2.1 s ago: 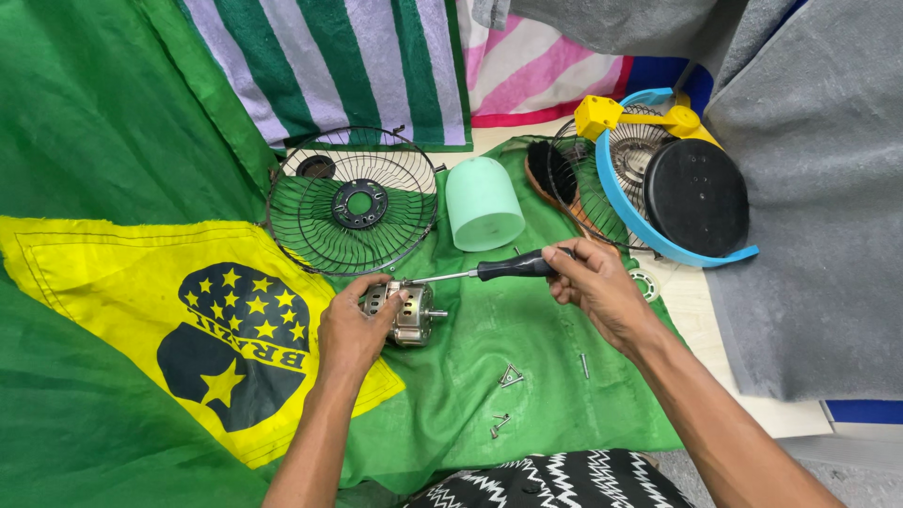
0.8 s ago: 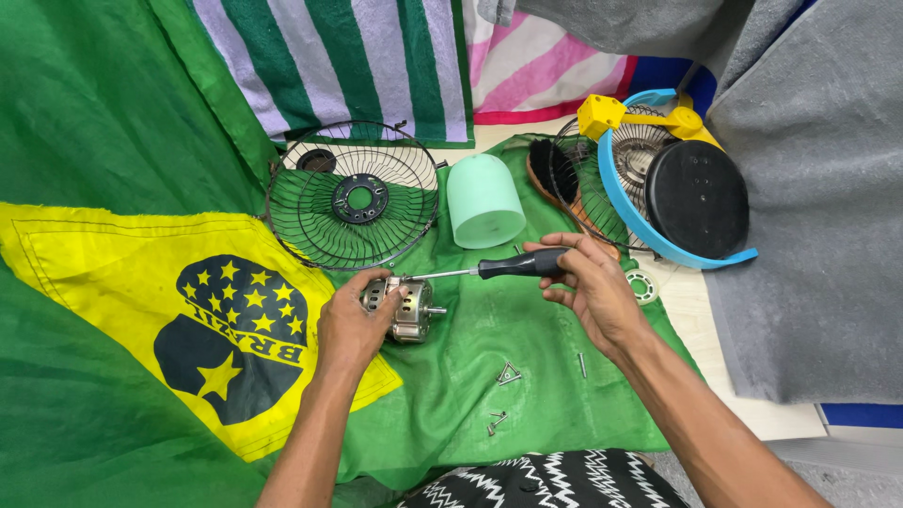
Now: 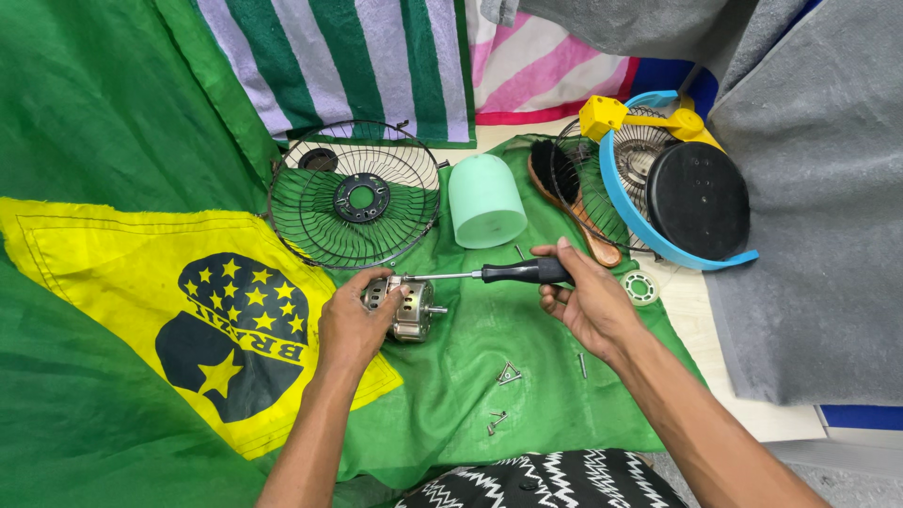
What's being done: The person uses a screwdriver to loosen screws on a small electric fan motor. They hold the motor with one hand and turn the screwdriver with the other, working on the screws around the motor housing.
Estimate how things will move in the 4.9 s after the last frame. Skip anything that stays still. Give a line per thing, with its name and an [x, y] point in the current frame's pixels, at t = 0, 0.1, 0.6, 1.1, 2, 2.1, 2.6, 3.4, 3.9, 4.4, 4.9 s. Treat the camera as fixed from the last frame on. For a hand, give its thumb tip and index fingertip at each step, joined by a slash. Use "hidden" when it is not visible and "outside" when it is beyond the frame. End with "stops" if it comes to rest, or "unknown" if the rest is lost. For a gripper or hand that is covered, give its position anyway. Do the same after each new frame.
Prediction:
right hand: [563, 248]/[537, 256] [556, 257]/[547, 252] [560, 258]/[540, 261] [555, 270]/[547, 247] [561, 252]/[553, 246] [560, 258]/[549, 250] [562, 261]/[553, 243] [553, 250]/[546, 271] [551, 264]/[532, 269] [558, 248]/[547, 272] [559, 241]/[550, 278]

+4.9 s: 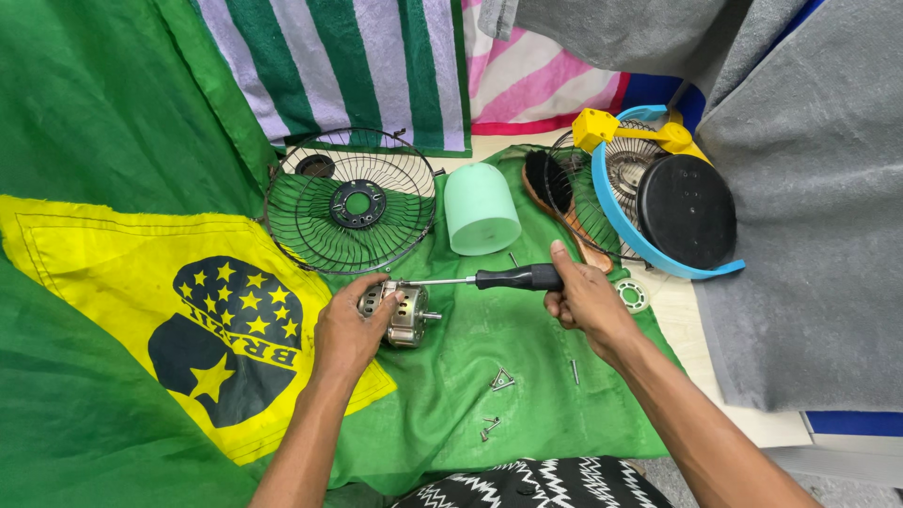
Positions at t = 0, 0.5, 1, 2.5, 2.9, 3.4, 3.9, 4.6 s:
left hand: [398, 297]/[382, 278] [399, 295]/[371, 260] [399, 297]/[375, 272] [399, 298]/[383, 279] stops
right hand: [553, 248]/[544, 285] [547, 279]/[535, 282] [547, 264]/[540, 280] [560, 253]/[535, 278] [548, 261]/[536, 270] [541, 260]/[536, 268] [541, 271]/[531, 266] [546, 280]/[536, 272]

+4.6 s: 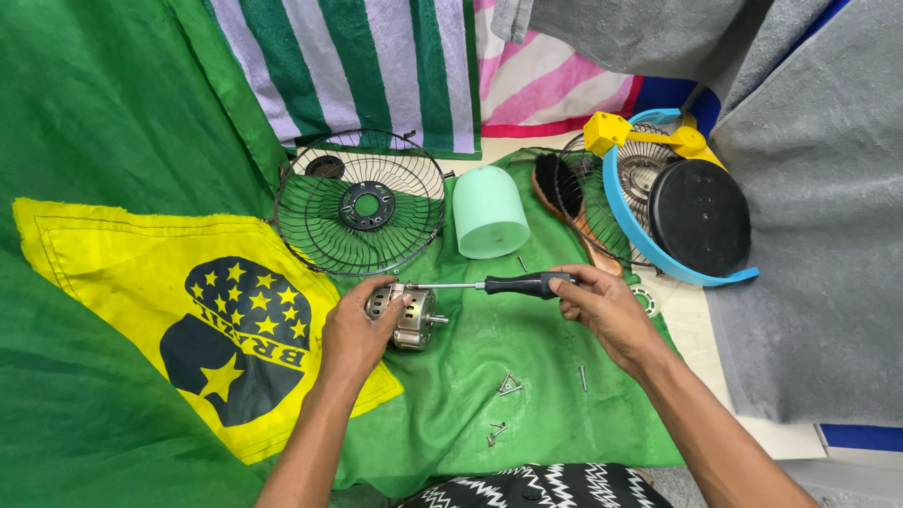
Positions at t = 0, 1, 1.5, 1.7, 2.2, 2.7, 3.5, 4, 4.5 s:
right hand: [556, 284]/[546, 276] [555, 258]/[548, 270] [554, 268]/[541, 268] [571, 254]/[547, 279] [561, 260]/[550, 273] [560, 257]/[552, 265] [566, 260]/[544, 292] [556, 256]/[551, 286] [553, 259]/[547, 273]

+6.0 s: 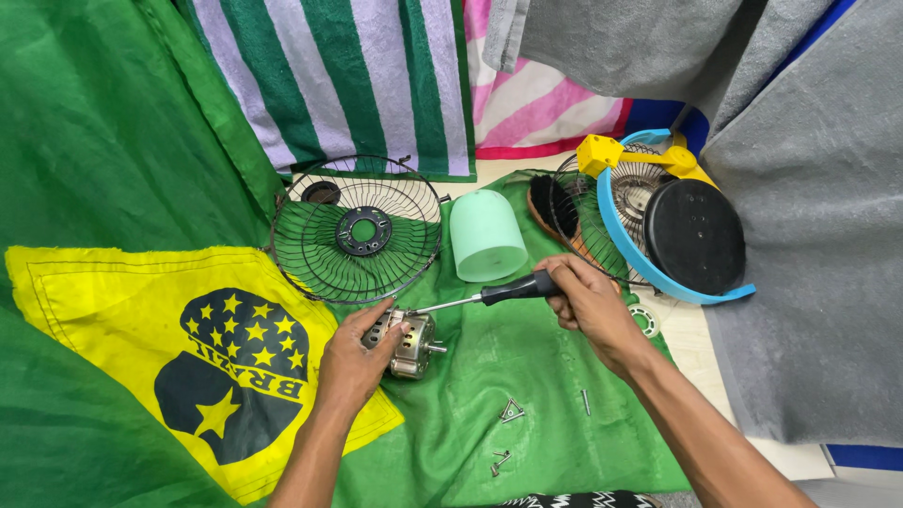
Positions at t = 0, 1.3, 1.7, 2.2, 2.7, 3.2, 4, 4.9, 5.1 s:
black-handled screwdriver: [498, 294] [500, 298] [499, 297] [498, 300] [496, 312] [496, 299] stops
right hand: [553, 268]/[538, 275] [552, 275]/[540, 284] [558, 281]/[548, 294] [549, 290]/[540, 284] [546, 282]/[547, 320] [540, 294]/[540, 286] [543, 286]/[537, 280] [540, 285]/[522, 291] [543, 295]/[544, 277]

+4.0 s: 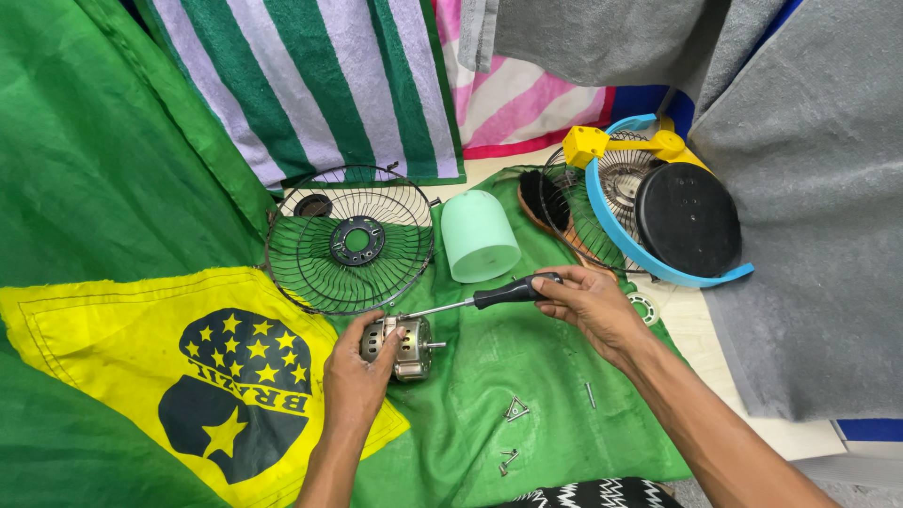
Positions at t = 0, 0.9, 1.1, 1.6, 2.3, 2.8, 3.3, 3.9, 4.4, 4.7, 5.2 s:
black-handled screwdriver: [491, 296] [492, 306] [492, 300] [491, 302] [492, 305] [490, 294] [491, 291] [495, 305] [493, 320] [492, 300] [490, 291]
right hand: [539, 283]/[533, 277] [536, 282]/[519, 289] [540, 292]/[540, 274] [533, 274]/[537, 297] [534, 285]/[545, 306] [550, 259]/[541, 293] [542, 281]/[532, 264] [540, 315]/[523, 288] [530, 301]/[537, 327] [534, 274]/[526, 287] [543, 270]/[540, 276]

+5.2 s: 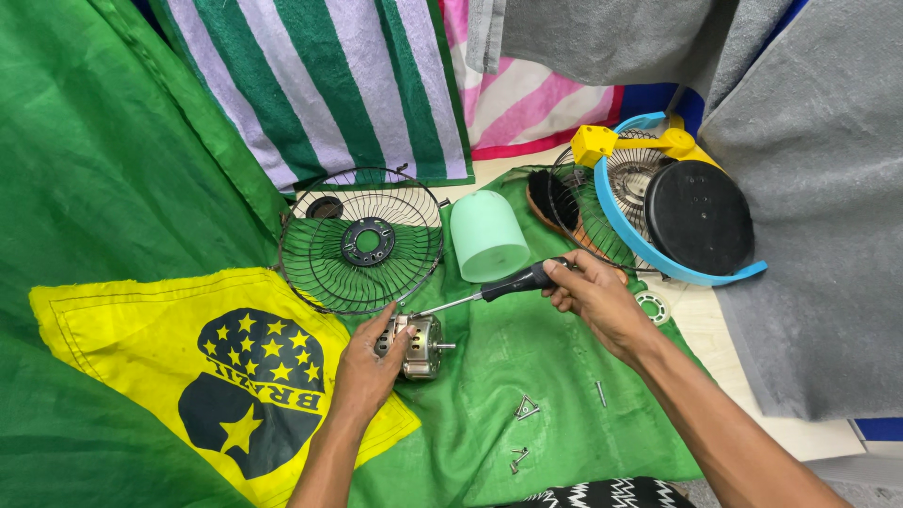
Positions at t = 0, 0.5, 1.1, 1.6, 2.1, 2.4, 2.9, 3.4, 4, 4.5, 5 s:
black-handled screwdriver: [498, 288] [500, 292] [502, 295] [499, 294] [500, 292] [503, 292] [513, 285] [534, 274] [535, 279] [541, 297] [562, 310]
silver metal fan motor: [412, 346] [413, 346] [414, 346] [413, 347] [413, 344] [415, 343] [412, 344] [413, 349] [414, 342] [426, 349] [450, 369]
left hand: [411, 331]/[392, 305] [412, 331]/[391, 302] [411, 331]/[391, 303] [410, 332]/[381, 291] [411, 330]/[393, 313] [412, 327]/[386, 306] [413, 329]/[394, 317] [414, 329]/[391, 300] [412, 323]/[389, 304] [420, 331]/[396, 300] [453, 332]/[449, 326]
right hand: [550, 266]/[547, 272] [551, 272]/[541, 274] [545, 270]/[538, 272] [544, 272]/[537, 272] [547, 276]/[543, 274] [550, 281]/[544, 272] [564, 269]/[558, 261] [581, 263]/[579, 247] [583, 267]/[580, 248] [592, 287]/[588, 268] [617, 313]/[617, 291]

